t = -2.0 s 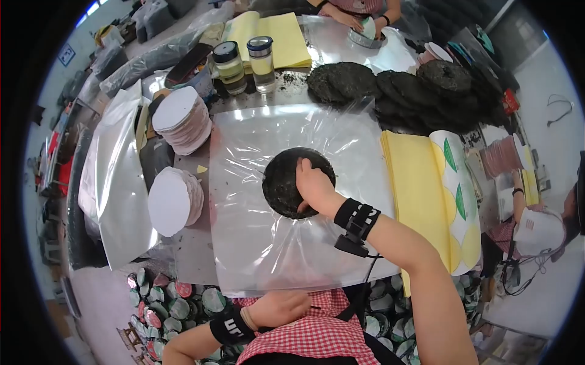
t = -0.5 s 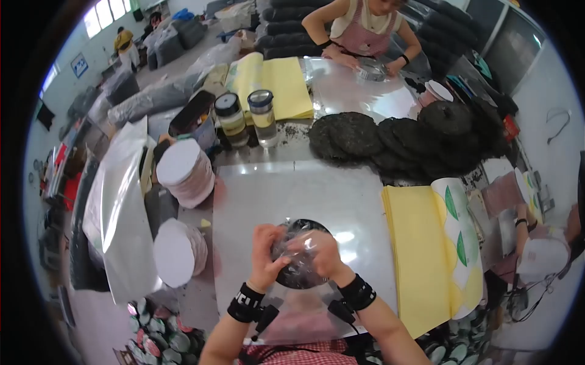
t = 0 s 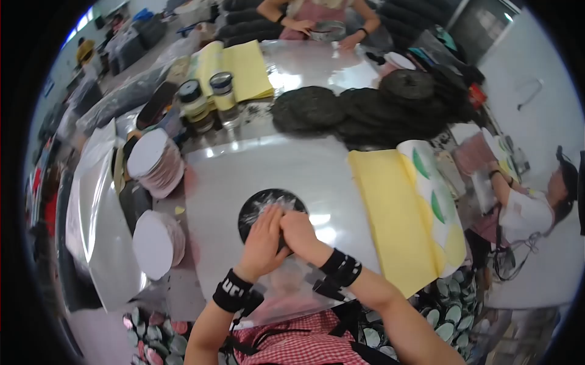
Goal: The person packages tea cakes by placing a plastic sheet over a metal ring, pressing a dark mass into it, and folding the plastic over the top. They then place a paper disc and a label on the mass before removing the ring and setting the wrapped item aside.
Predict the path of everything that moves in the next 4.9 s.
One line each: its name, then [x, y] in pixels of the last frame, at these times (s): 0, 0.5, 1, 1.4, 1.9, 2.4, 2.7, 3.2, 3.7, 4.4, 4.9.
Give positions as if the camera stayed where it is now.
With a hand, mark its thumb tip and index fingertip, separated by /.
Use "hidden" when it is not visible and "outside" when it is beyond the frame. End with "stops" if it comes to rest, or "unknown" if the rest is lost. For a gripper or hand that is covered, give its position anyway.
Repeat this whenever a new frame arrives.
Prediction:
metal ring mold: [273, 223] [273, 223] [273, 223] [273, 223] [268, 227] [298, 264] [268, 269] [247, 333] [270, 223] stops
dark round tea cake: [273, 223] [271, 225] [271, 225] [271, 225] [271, 225] [244, 264] hidden hidden hidden hidden hidden
dark round tea cake: hidden hidden hidden hidden hidden hidden hidden hidden [373, 110] [360, 110] [262, 217]
clear plastic sheet: [273, 219] [273, 223] [273, 223] [273, 223] [273, 223] [245, 263] hidden hidden hidden hidden hidden
clear plastic sheet: hidden hidden hidden hidden hidden [263, 232] [263, 232] [276, 233] [276, 224] stops
round green label: [442, 204] [443, 205] [358, 201] [270, 220] [265, 225] [238, 266] hidden hidden hidden hidden hidden
white paper disc: [153, 245] [153, 245] [153, 245] [153, 245] [153, 245] [153, 245] [153, 245] [153, 245] [152, 242] [238, 211] hidden
left hand: [285, 242]/[274, 206] [290, 243]/[277, 210] [293, 241]/[282, 212] [290, 240]/[289, 217] [246, 238]/[236, 225] [271, 272]/[266, 247] [223, 298]/[218, 290] [202, 292]/[199, 289] [177, 266]/[164, 251] [240, 247]/[241, 236] [257, 243]/[254, 218]
right hand: [281, 226]/[281, 226] [436, 212]/[440, 211] [362, 230]/[367, 220] [284, 234]/[281, 202] [256, 251]/[240, 223] [265, 253]/[257, 235] [284, 280]/[278, 256] [284, 328]/[277, 317] [314, 310]/[307, 299] [379, 110]/[376, 98] [286, 251]/[274, 212]

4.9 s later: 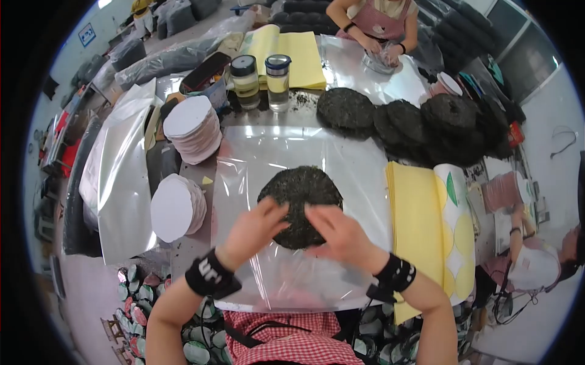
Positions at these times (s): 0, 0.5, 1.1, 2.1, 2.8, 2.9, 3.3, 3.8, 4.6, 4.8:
dark round tea cake: [300, 206] [299, 207] [300, 210] [300, 210] [301, 221] stops
clear plastic sheet: [302, 217] [302, 217] [300, 221] [316, 181] [301, 215] [301, 215] [300, 221] stops
round green label: hidden hidden [456, 187] [456, 187] [456, 187] [456, 187] [456, 187] [455, 186] [313, 226] [304, 221]
left hand: [284, 231]/[287, 206] [293, 226]/[291, 200] [277, 288]/[268, 265] [315, 223]/[311, 198] [299, 239]/[301, 209] [302, 243]/[305, 209] [304, 238]/[305, 206] unknown
right hand: [311, 245]/[310, 204] [307, 203]/[309, 187] [275, 281]/[270, 267] [344, 179]/[349, 170] [303, 225]/[301, 217] [304, 228]/[302, 220] [445, 194]/[452, 191] [445, 193]/[451, 192] [318, 257]/[330, 215] [305, 260]/[313, 210]

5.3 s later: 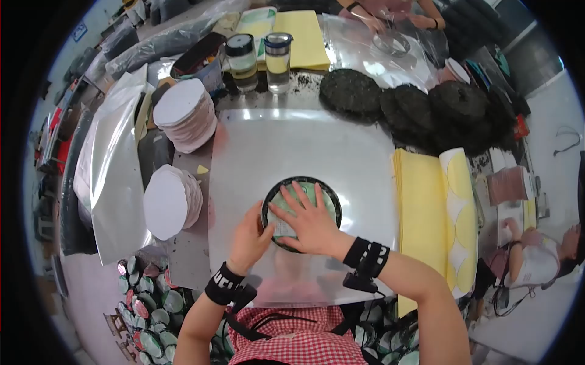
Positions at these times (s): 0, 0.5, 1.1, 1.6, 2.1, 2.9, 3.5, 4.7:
metal ring mold: [302, 214] [328, 252] [286, 253] [301, 203] stops
dark round tea cake: hidden hidden hidden [418, 112] [418, 112] [297, 198] [300, 198] [296, 202]
clear plastic sheet: hidden [291, 213] [307, 210] [303, 207] [304, 206] [304, 206] [304, 206] [301, 178]
round green label: [301, 214] [291, 224] hidden hidden hidden hidden hidden hidden
left hand: [265, 222]/[261, 202] [298, 265]/[300, 234] [237, 292]/[234, 288] [237, 291]/[239, 286] [176, 226]/[170, 203] [264, 218]/[249, 186] [290, 217]/[291, 186] [293, 222]/[273, 197]
right hand: [280, 240]/[272, 204] [292, 223]/[297, 192] [311, 286]/[314, 266] [305, 253]/[314, 238] [382, 233]/[382, 213] [318, 247]/[309, 221] [305, 196]/[306, 180] [302, 206]/[300, 180]

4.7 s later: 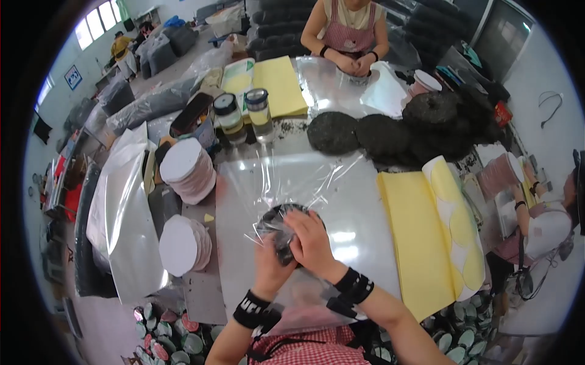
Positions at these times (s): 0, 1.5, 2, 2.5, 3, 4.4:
metal ring mold: [291, 236] [291, 236] [291, 236] [291, 236] [291, 236] [319, 248]
clear plastic sheet: [292, 214] [296, 234] stops
round green label: hidden hidden hidden [476, 267] [509, 269] [289, 235]
yellow label backing sheet: [455, 226] [449, 212] [447, 221] hidden hidden hidden
left hand: [291, 253]/[270, 234] [311, 253]/[297, 221] [310, 254]/[302, 221] [307, 251]/[302, 220] [310, 253]/[302, 219] [290, 257]/[289, 231]
right hand: [295, 238]/[289, 216] [462, 208]/[468, 214] [477, 235]/[479, 233] [460, 280]/[469, 274] [514, 280]/[515, 281] [277, 255]/[267, 228]

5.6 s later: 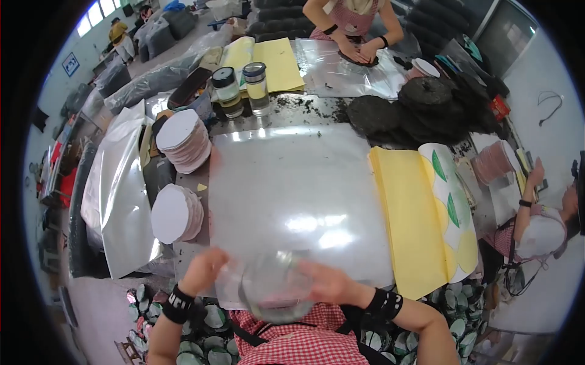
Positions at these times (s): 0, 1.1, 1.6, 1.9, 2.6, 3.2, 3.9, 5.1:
metal ring mold: [277, 287] [292, 210] stops
dark round tea cake: [373, 115] [373, 115] [358, 114] [392, 140] [287, 198] [287, 205] [288, 205] [296, 214]
left hand: [222, 260]/[223, 258] [182, 235]/[174, 218] [170, 230]/[167, 220] [180, 225]/[176, 214] [278, 214]/[279, 186] [289, 235]/[283, 210] [306, 242]/[292, 216] [293, 216]/[292, 208]
right hand: [307, 302]/[301, 282] [339, 316]/[331, 305] [390, 120]/[389, 108] [411, 158]/[409, 149] [291, 222]/[292, 182] [294, 223]/[295, 183] [304, 299]/[299, 275] [300, 204]/[301, 206]

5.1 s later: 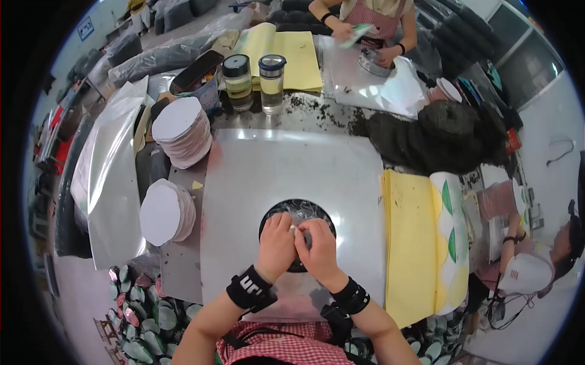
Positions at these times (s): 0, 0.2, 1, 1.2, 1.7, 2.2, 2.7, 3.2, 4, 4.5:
metal ring mold: [298, 235] [298, 235] [298, 235] [298, 235] [298, 235] [298, 235] [321, 273] [275, 272] [286, 238] [294, 218]
clear plastic sheet: [298, 226] [298, 229] [297, 235] [297, 235] [297, 235] [297, 235] [291, 237] hidden hidden hidden
clear plastic sheet: hidden hidden hidden hidden hidden hidden [284, 219] [284, 219] [292, 225] [297, 224]
round green label: [456, 244] [456, 244] [462, 239] [487, 268] [300, 239] [296, 237] [281, 244] hidden hidden hidden
left hand: [293, 236]/[294, 228] [305, 254]/[306, 224] [307, 255]/[310, 227] [307, 254]/[307, 223] [311, 260]/[313, 234] [258, 241]/[256, 220] [291, 291]/[293, 261] [238, 287]/[231, 272] [219, 304]/[218, 301] [175, 238]/[163, 215]
right hand: [304, 229]/[305, 230] [303, 244]/[306, 239] [455, 251]/[458, 250] [486, 284]/[485, 279] [303, 274]/[314, 236] [272, 257]/[270, 221] [286, 243]/[297, 211] [266, 293]/[262, 274] [291, 286]/[300, 260] [361, 305]/[358, 301]

